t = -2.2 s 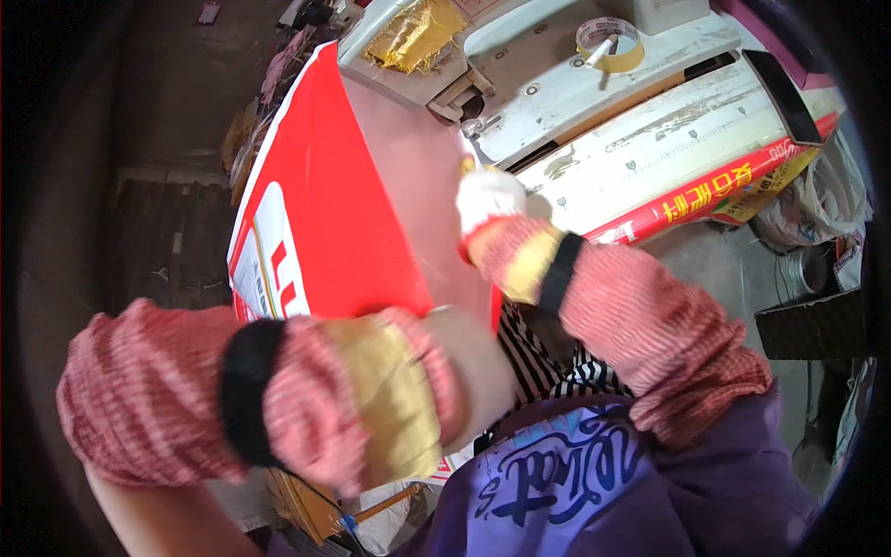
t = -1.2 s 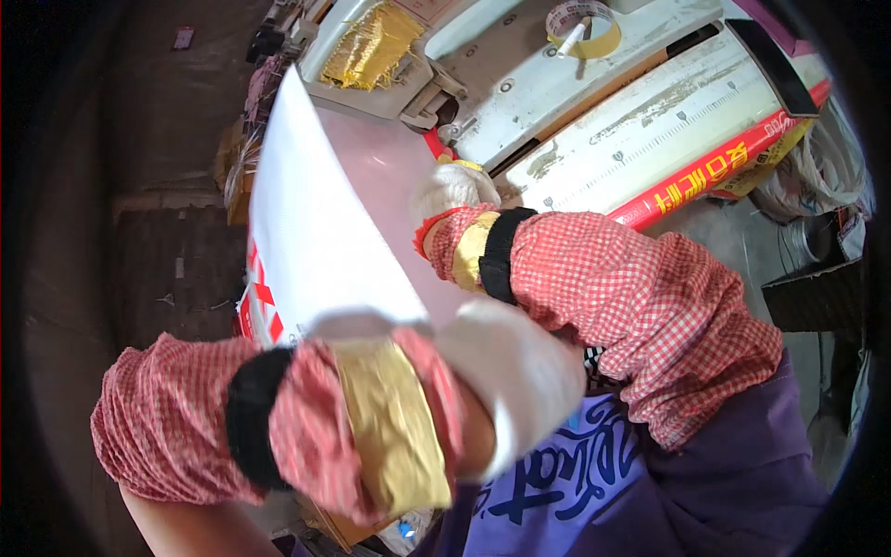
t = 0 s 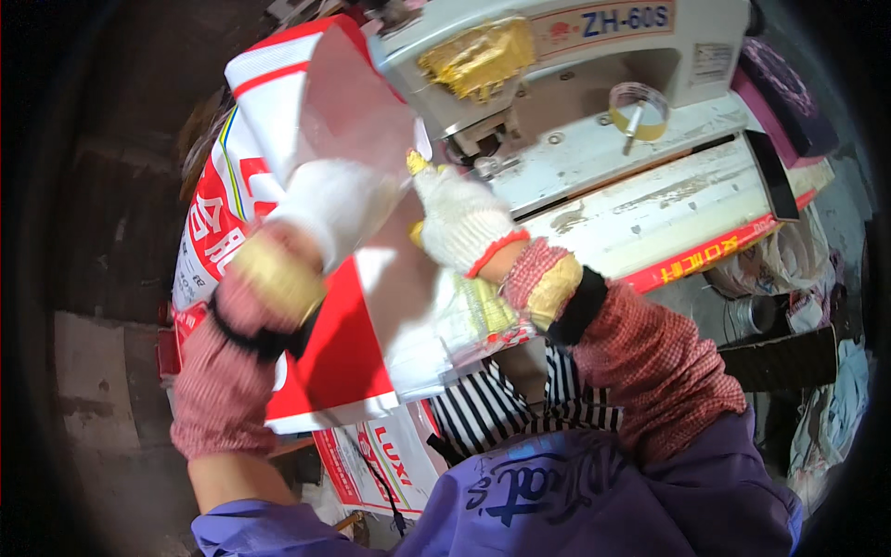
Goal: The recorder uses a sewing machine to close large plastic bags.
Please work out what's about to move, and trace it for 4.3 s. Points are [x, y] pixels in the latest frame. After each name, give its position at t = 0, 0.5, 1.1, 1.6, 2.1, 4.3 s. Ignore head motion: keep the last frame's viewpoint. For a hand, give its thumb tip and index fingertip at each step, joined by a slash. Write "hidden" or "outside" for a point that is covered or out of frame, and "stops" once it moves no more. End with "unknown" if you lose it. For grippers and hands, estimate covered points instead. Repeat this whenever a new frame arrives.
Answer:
red and white LUXI plastic bag: [299, 153] [237, 312] [240, 377] [299, 420] [373, 481] [381, 507]
red and white LUXI plastic bag: [327, 355] [327, 355] [327, 355] [327, 355] [327, 355] [261, 320]
left hand: [368, 201]/[359, 203] [221, 422]/[211, 407] [303, 418]/[327, 378] [359, 521]/[360, 508] [467, 537]/[472, 536] [364, 282]/[367, 288]
right hand: [427, 208]/[434, 176] [339, 331]/[336, 307] [371, 379]/[380, 363] [395, 331]/[384, 298] [399, 397]/[417, 393] [375, 274]/[391, 260]

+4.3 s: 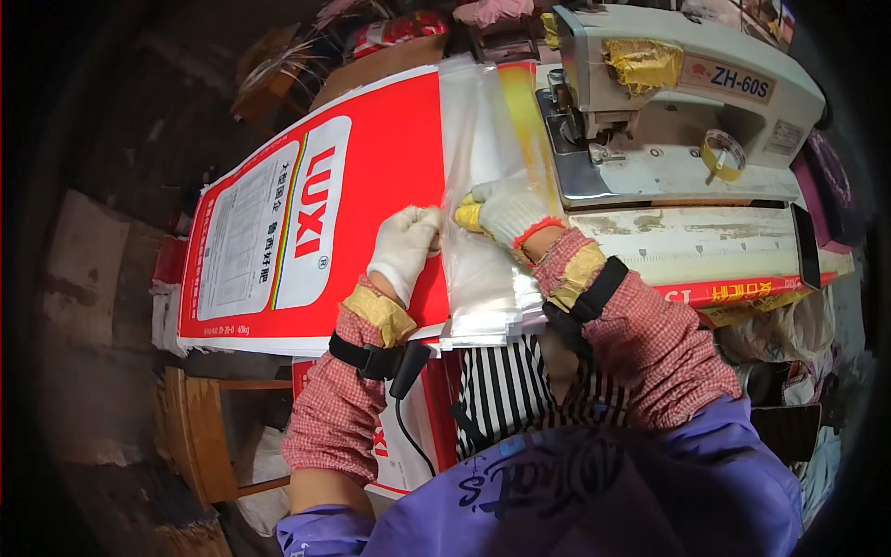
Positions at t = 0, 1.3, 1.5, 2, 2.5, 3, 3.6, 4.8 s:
red and white LUXI plastic bag: [320, 223] [335, 327] [319, 338] [318, 251] [360, 267] [361, 287] [423, 313] [435, 221]
left hand: [443, 218]/[442, 226] [442, 122]/[444, 87] [435, 178]/[439, 175] outside outside outside [531, 124]/[535, 117] [493, 22]/[500, 15]
right hand: [458, 214]/[471, 208] [392, 212]/[387, 198] [400, 269]/[388, 248] [367, 382]/[346, 361] [605, 240]/[633, 214] [518, 296]/[542, 281] [624, 349]/[616, 343] [576, 182]/[575, 184]

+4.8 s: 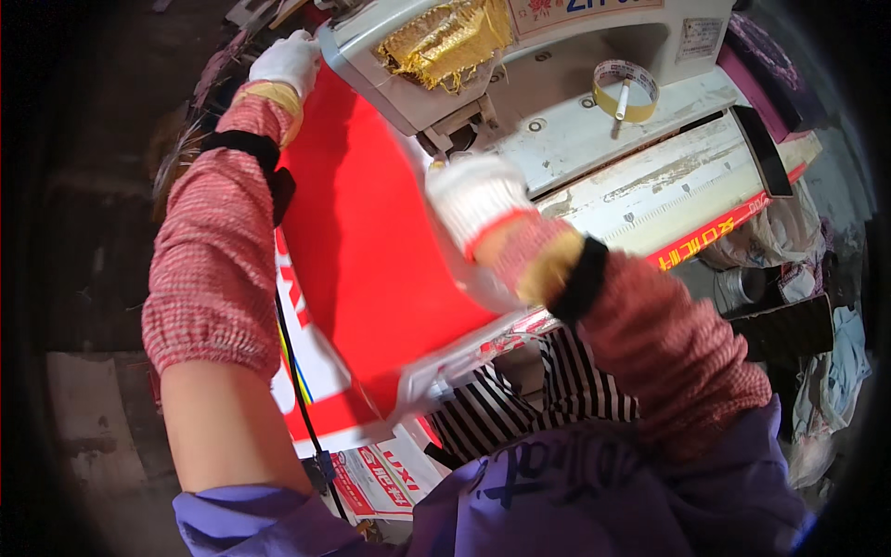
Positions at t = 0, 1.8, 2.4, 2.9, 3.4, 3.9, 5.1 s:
red and white LUXI plastic bag: [362, 265] [328, 312] [287, 218] [322, 248] [349, 164] [310, 230] [248, 330]
left hand: [309, 58]/[316, 45] [530, 476]/[527, 462] [453, 464]/[436, 443] [502, 492]/[477, 447] [466, 333]/[479, 321] [488, 361]/[488, 355] [249, 452]/[253, 444]
right hand: [457, 200]/[457, 200] [451, 278]/[444, 267] [427, 231]/[431, 230] [450, 243]/[454, 230] [438, 285]/[433, 264] [457, 232]/[456, 210] [339, 448]/[339, 431]

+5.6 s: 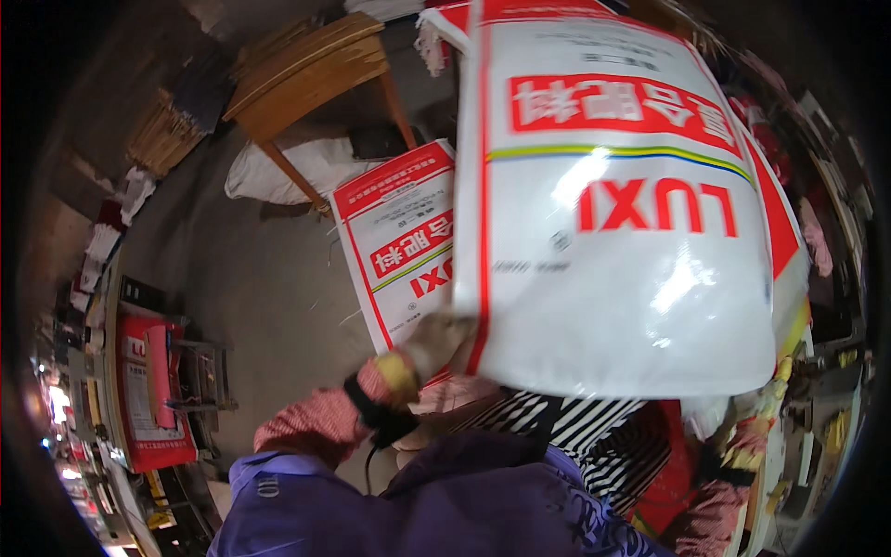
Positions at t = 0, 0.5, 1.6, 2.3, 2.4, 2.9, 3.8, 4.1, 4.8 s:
red and white LUXI plastic bag: [613, 195] [419, 226] [430, 231] [510, 239] stops
red and white LUXI plastic bag: [777, 223] [777, 223] [777, 223] [777, 223] [777, 223] [784, 262] [809, 242] [820, 281] [752, 316]
left hand: [477, 322]/[488, 320] [381, 373]/[386, 372] [368, 373]/[367, 374] [395, 311]/[380, 301] [457, 255]/[453, 240] [712, 331]/[717, 309] [779, 254]/[776, 255] [743, 340]/[749, 328] [764, 320]/[767, 316]
right hand: [777, 368]/[781, 351] [558, 296]/[563, 294] [553, 303]/[559, 278] [557, 360]/[565, 350] [642, 432]/[650, 438] [767, 386]/[759, 383] [705, 339]/[710, 329] [727, 313]/[721, 302] [719, 285]/[718, 278]

